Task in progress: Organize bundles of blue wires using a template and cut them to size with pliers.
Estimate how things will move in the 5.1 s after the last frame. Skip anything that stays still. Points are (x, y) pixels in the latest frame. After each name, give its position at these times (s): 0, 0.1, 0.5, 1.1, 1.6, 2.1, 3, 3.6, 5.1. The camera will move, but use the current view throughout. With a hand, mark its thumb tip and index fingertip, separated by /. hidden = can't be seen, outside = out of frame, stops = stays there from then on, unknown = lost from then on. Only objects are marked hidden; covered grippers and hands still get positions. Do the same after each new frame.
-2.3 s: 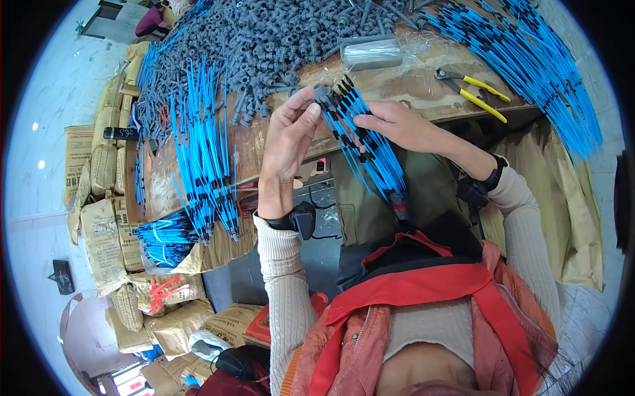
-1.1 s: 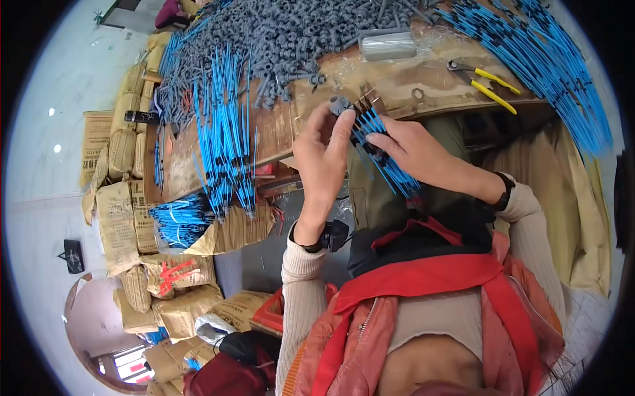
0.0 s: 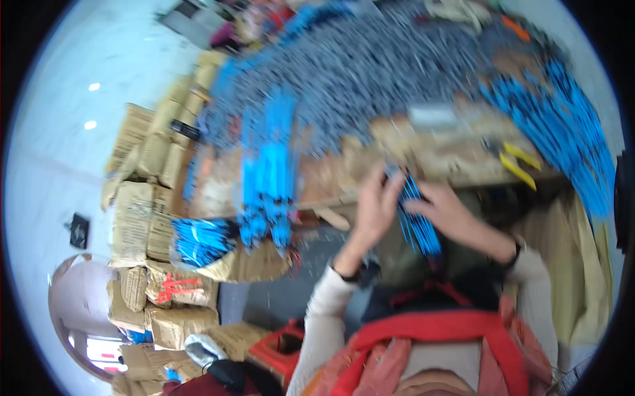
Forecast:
bundle of blue ribs with black joints: (417, 216) (415, 216) (409, 212) (408, 219) (404, 225) (401, 228) (414, 233) (414, 246) (414, 242)
yellow-handled pliers: (512, 160) (512, 160) (512, 160) (512, 160) (512, 160) (512, 160) (510, 145) (435, 190) (443, 225)
left hand: (399, 177)/(398, 170) (399, 176)/(400, 167) (387, 181)/(397, 165) (393, 180)/(390, 176) (386, 189)/(383, 183) (392, 205)/(388, 193) (408, 213)/(406, 210) (414, 230)/(410, 224) (413, 224)/(409, 217)
right hand: (410, 204)/(413, 200) (412, 207)/(414, 196) (409, 202)/(408, 198) (400, 202)/(406, 202) (406, 206)/(399, 196) (399, 217)/(396, 207) (507, 152)/(510, 137) (421, 204)/(419, 195) (447, 234)/(431, 217)

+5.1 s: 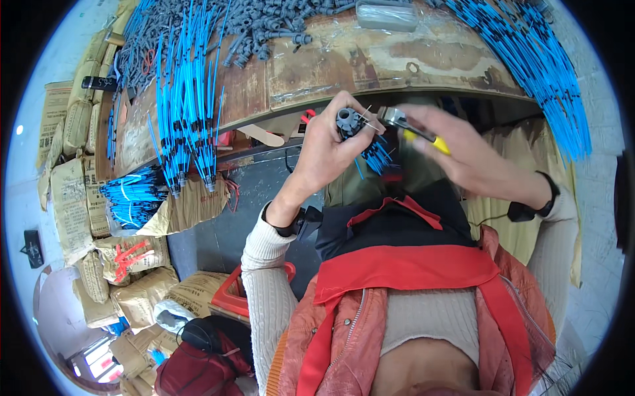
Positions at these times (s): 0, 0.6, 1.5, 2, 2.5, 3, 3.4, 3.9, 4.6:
bundle of blue ribs with black joints: (373, 150) (376, 150) (377, 149) (371, 141) (372, 140) (376, 148) (376, 154) (375, 149) (367, 138)
yellow-handled pliers: (413, 129) (423, 88) (431, 129) (425, 120) (425, 112) (426, 115) (428, 122) (427, 114) (414, 115)
left hand: (371, 128)/(365, 119) (377, 123)/(371, 114) (383, 123)/(389, 100) (376, 115)/(381, 87) (380, 111)/(383, 90) (382, 118)/(379, 106) (382, 126)/(374, 117) (381, 122)/(375, 108) (369, 114)/(361, 100)
right hand: (417, 141)/(395, 118) (432, 94)/(391, 68) (434, 161)/(422, 133) (424, 150)/(419, 127) (424, 133)/(424, 110) (423, 124)/(429, 124) (421, 136)/(438, 143) (422, 128)/(438, 130) (412, 131)/(404, 122)

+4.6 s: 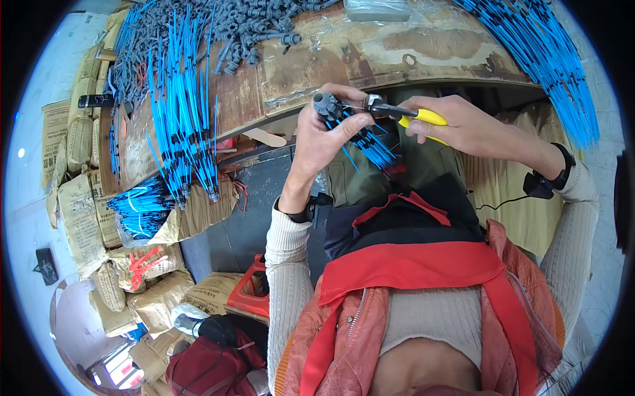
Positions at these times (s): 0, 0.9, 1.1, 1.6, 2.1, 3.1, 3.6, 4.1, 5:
bundle of blue ribs with black joints: (365, 141) (364, 144) (369, 149) (371, 153) (370, 143) (371, 147) (366, 152) (367, 153) (290, 138)
yellow-handled pliers: (411, 117) (412, 120) (419, 123) (415, 117) (413, 104) (412, 117) (402, 128) (414, 128) (458, 51)
left hand: (365, 115)/(356, 100) (372, 125)/(365, 97) (372, 134)/(371, 103) (381, 139)/(380, 103) (384, 127)/(377, 88) (384, 134)/(373, 92) (378, 138)/(367, 101) (382, 141)/(363, 121) (181, 116)/(196, 124)
right hand: (412, 130)/(404, 119) (427, 129)/(401, 104) (435, 131)/(405, 105) (424, 121)/(395, 90) (426, 123)/(416, 89) (432, 151)/(429, 129) (399, 150)/(414, 149) (406, 137)/(423, 152) (416, 98)/(422, 73)

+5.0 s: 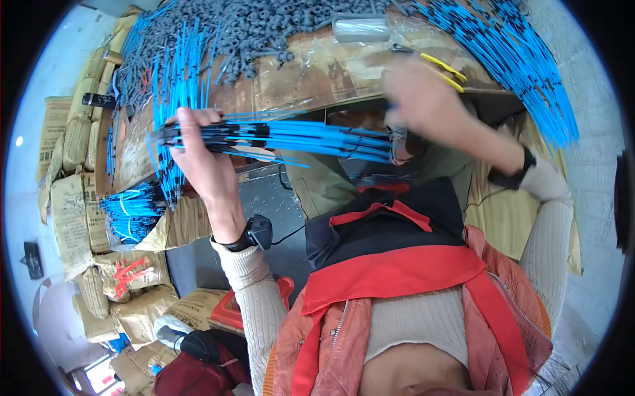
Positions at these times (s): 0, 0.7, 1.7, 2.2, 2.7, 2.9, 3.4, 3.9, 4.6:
bundle of blue ribs with black joints: (278, 137) (411, 82) (348, 161) (352, 167) (358, 170) (358, 171) (365, 170) (352, 152) (314, 155)
left hand: (188, 109)/(199, 118) (321, 129)/(336, 122) (341, 173)/(338, 156) (334, 164)/(341, 159) (347, 169)/(350, 162) (345, 165)/(353, 165) (366, 197)/(359, 175) (355, 176)/(357, 160) (330, 188)/(331, 175)
right hand: (391, 106)/(395, 84) (386, 120)/(384, 101) (351, 168)/(342, 144) (359, 160)/(351, 155) (373, 161)/(358, 156) (373, 162)/(357, 158) (378, 171)/(367, 164) (364, 162)/(358, 157) (267, 55)/(269, 52)

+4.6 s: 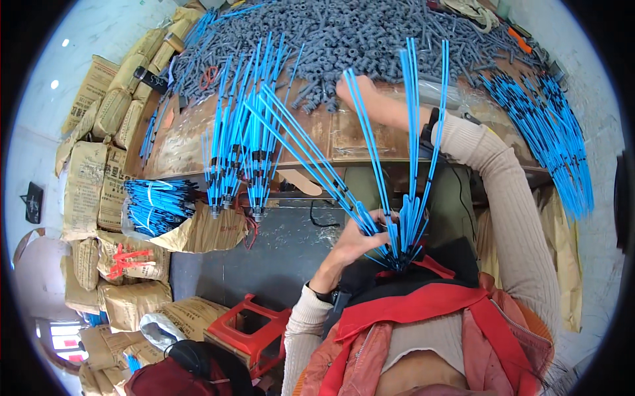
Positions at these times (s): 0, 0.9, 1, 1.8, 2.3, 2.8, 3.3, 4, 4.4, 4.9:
bundle of blue ribs with black joints: (382, 203) (403, 212) (412, 222) (428, 236) (426, 234) (403, 212) (411, 219) (405, 249) (405, 240) (419, 206)
gray notched plastic hub: (342, 91) (408, 162) (415, 204) (436, 232) (436, 237) (400, 223) (412, 229) (410, 249) (409, 245) (418, 231)
left hand: (392, 236)/(393, 224) (406, 245)/(407, 231) (413, 245)/(414, 232) (418, 253)/(422, 241) (427, 251)/(424, 232) (406, 231)/(401, 220) (413, 244)/(406, 229) (396, 251)/(393, 247) (403, 246)/(393, 236) (408, 237)/(406, 218)
right hand: (344, 93)/(346, 91) (408, 162)/(405, 151) (425, 193)/(421, 192) (440, 226)/(435, 226) (437, 232)/(437, 231) (433, 203)/(407, 199) (420, 237)/(419, 218) (419, 260)/(414, 241) (421, 252)/(412, 236) (426, 237)/(420, 224)

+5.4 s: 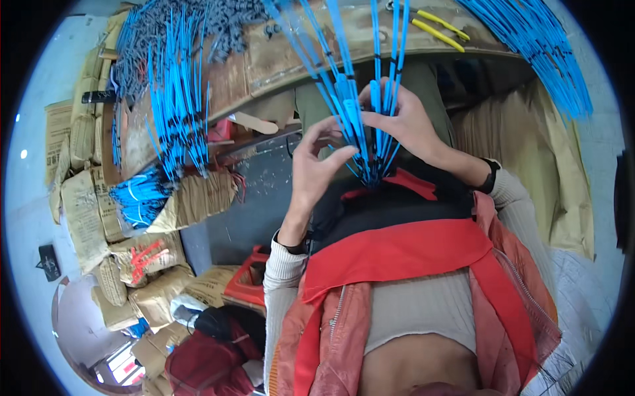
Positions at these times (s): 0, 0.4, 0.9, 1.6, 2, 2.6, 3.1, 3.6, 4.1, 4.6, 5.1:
bundle of blue ribs with black joints: (359, 99) (355, 98) (360, 103) (356, 111) (347, 120) (298, 102) (310, 121) (316, 141) (332, 135) (339, 136) (331, 119)
yellow-handled pliers: (432, 25) (432, 25) (432, 25) (432, 25) (432, 25) (424, 17) (409, 103) (393, 137) (387, 125) (401, 144) (399, 141)
gray notched plastic hub: (353, 125) (358, 112) (363, 117) (352, 129) (354, 139) (340, 138) (330, 137) (335, 151) (343, 143) (347, 148) (347, 136)
left hand: (344, 143)/(333, 124) (358, 135)/(335, 116) (371, 131)/(352, 112) (361, 143)/(358, 126) (362, 153)/(357, 136) (347, 134)/(339, 120) (353, 144)/(349, 124) (358, 153)/(357, 127) (369, 155)/(365, 124) (378, 165)/(377, 134) (369, 160)/(368, 128)
right hand: (362, 117)/(365, 101) (358, 121)/(364, 104) (382, 125)/(372, 100) (379, 105)/(361, 113) (371, 151)/(368, 150) (420, 56)/(425, 42) (412, 115)/(401, 103) (404, 141)/(379, 125) (400, 129)/(368, 109) (414, 166)/(394, 142) (406, 164)/(399, 146)

